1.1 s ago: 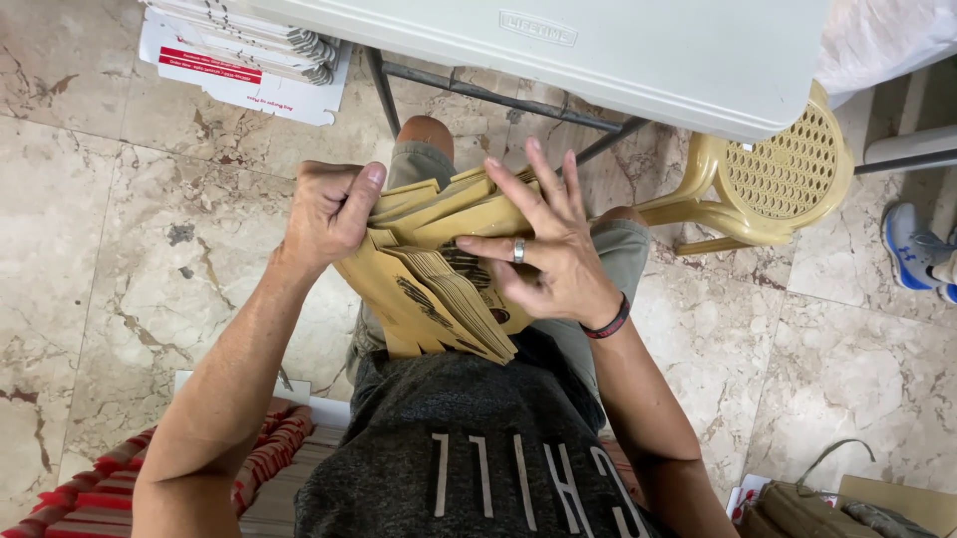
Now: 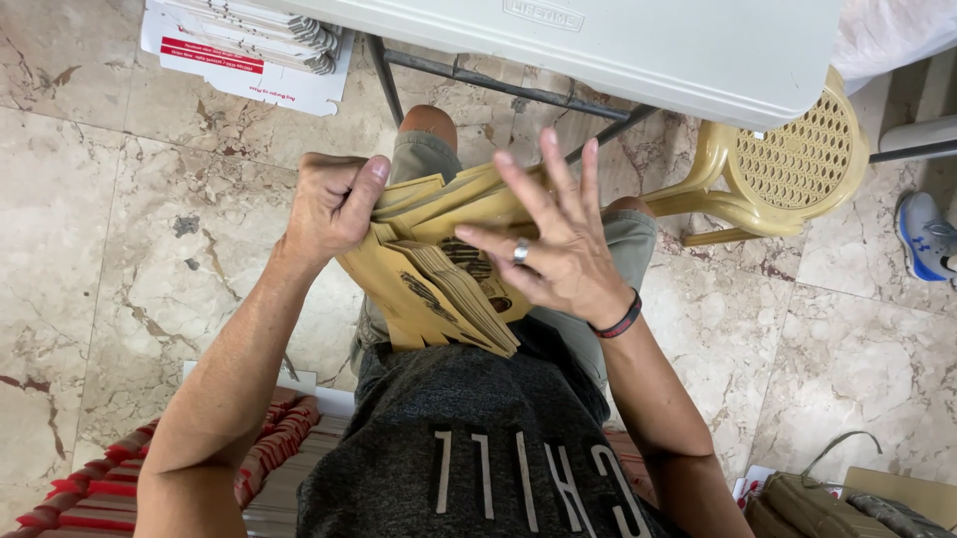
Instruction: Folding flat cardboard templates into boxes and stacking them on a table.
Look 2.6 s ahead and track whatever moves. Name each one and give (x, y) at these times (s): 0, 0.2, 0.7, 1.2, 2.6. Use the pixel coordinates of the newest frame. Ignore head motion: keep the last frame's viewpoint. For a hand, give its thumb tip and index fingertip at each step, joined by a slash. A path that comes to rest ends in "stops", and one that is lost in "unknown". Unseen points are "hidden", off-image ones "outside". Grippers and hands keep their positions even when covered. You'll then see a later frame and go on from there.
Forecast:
right hand: (487, 246)/(457, 227) (495, 260)/(462, 237) (478, 302)/(465, 234) (478, 296)/(465, 237) (474, 307)/(462, 243)

